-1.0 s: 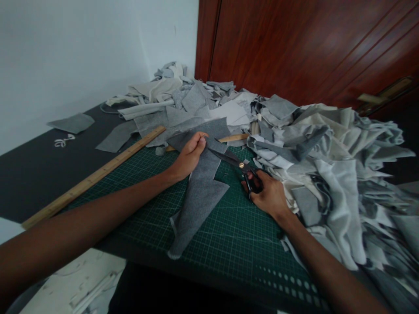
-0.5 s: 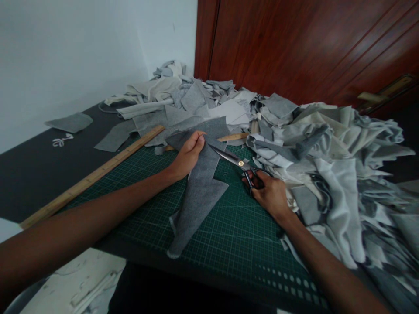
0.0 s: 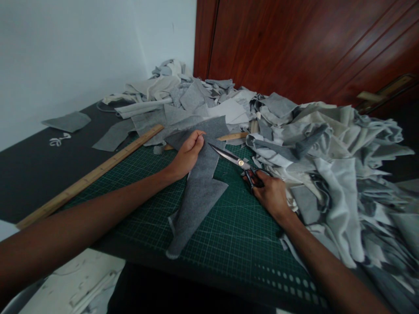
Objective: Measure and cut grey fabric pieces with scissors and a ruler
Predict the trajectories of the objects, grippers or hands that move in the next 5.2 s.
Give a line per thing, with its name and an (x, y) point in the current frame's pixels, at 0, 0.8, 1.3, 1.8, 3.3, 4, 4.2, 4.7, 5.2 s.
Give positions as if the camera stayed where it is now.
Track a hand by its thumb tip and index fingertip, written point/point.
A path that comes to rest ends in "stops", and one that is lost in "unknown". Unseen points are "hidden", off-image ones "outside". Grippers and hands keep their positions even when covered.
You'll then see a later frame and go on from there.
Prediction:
left hand: (205, 135)/(206, 142) (206, 134)/(207, 142) (214, 143)/(210, 150) (217, 152)/(213, 152) (213, 141)/(212, 143) (207, 135)/(208, 138) stops
right hand: (252, 180)/(252, 182) (246, 181)/(252, 184) (241, 183)/(249, 181) (245, 182)/(253, 185) (241, 184)/(247, 180) (246, 182)/(251, 184) (249, 182)/(253, 185) (250, 180)/(252, 183) (252, 181)/(252, 184)

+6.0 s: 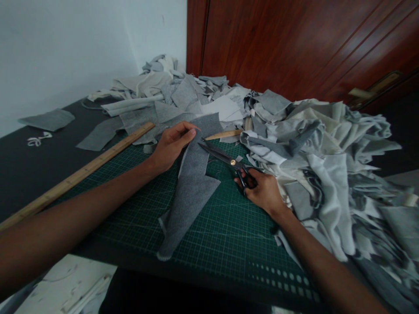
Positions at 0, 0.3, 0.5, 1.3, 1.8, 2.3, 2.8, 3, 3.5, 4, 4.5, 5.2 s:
left hand: (197, 131)/(198, 136) (198, 133)/(201, 136) (203, 138)/(205, 140) (205, 140)/(207, 144) (207, 147)/(204, 150) (207, 149)/(206, 150) (206, 146)/(204, 149) (205, 146)/(204, 148) (203, 145)/(202, 147) (205, 159)/(201, 158) (199, 153)/(195, 150) (195, 142)/(193, 138)
right hand: (237, 181)/(245, 183) (237, 181)/(244, 183) (238, 182)/(243, 182) (238, 185)/(242, 184) (237, 185)/(241, 183) (239, 184)/(243, 184) (242, 183)/(244, 185) (243, 183)/(244, 184) (242, 183)/(243, 185) (246, 186)/(240, 183) (244, 183)/(240, 181) (245, 182)/(241, 181)

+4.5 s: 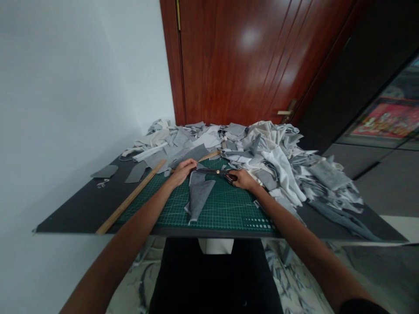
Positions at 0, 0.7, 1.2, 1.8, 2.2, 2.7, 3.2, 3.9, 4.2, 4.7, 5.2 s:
right hand: (231, 180)/(229, 180) (232, 179)/(230, 179) (232, 179)/(229, 178) (232, 178)/(230, 175) stops

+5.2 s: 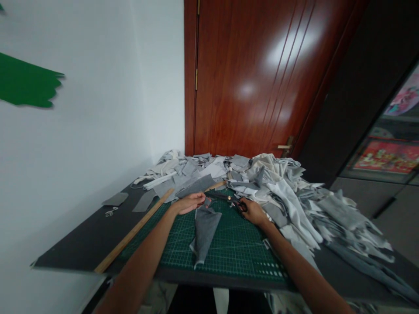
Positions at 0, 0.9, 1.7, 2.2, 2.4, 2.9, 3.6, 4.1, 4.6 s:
black-handled tailor scissors: (229, 198) (229, 196) (229, 197) (229, 199) (229, 199) (227, 205) stops
left hand: (205, 199)/(205, 200) (208, 202)/(209, 204) (209, 201)/(210, 203) (205, 194)/(205, 195) (203, 191)/(201, 192) (204, 195)/(202, 195) stops
right hand: (242, 209)/(239, 207) (241, 208)/(239, 206) (242, 208)/(240, 206) (242, 211)/(240, 209) (242, 214)/(241, 213) (240, 220)/(240, 218) (243, 220)/(241, 221) (238, 217)/(240, 220) (238, 217)/(238, 220)

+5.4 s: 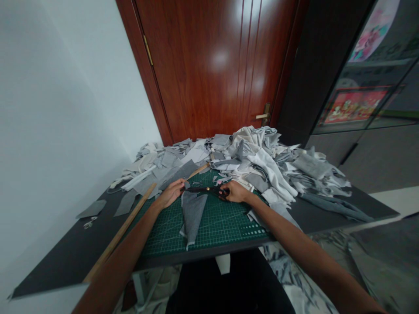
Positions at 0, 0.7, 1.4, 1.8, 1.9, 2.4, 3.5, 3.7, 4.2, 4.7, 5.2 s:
left hand: (185, 185)/(186, 185) (185, 185)/(187, 185) (185, 185)/(186, 183) (186, 185)/(187, 185) (186, 185)/(187, 185) (187, 186)/(188, 186) (191, 191)/(194, 185) (191, 191)/(194, 185) stops

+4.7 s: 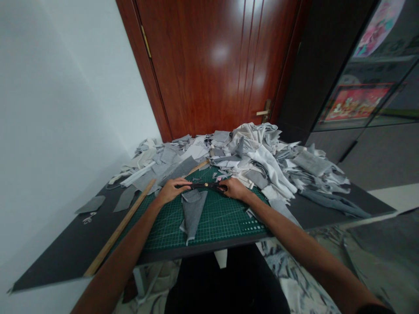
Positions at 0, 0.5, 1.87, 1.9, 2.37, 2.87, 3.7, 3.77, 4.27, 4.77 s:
black-handled tailor scissors: (206, 185) (207, 184) (215, 168) (217, 166) (240, 162) (245, 153) (242, 165) stops
tapered grey fabric piece: (192, 209) (193, 210) (193, 210) (193, 210) (197, 208) (196, 206) (193, 200) stops
long wooden ruler: (124, 222) (124, 222) (124, 222) (124, 222) (124, 222) (124, 222) (124, 222) (124, 222) (124, 224) (145, 213)
left hand: (191, 188)/(192, 184) (191, 187)/(193, 185) (187, 183)/(191, 181) (190, 185)/(193, 183) (196, 193)/(193, 193) unknown
right hand: (222, 190)/(220, 191) (222, 190)/(221, 192) (227, 180)/(224, 180) (228, 178)/(226, 179) (234, 169)/(234, 166) (240, 167)/(246, 161) (240, 176)/(248, 168) stops

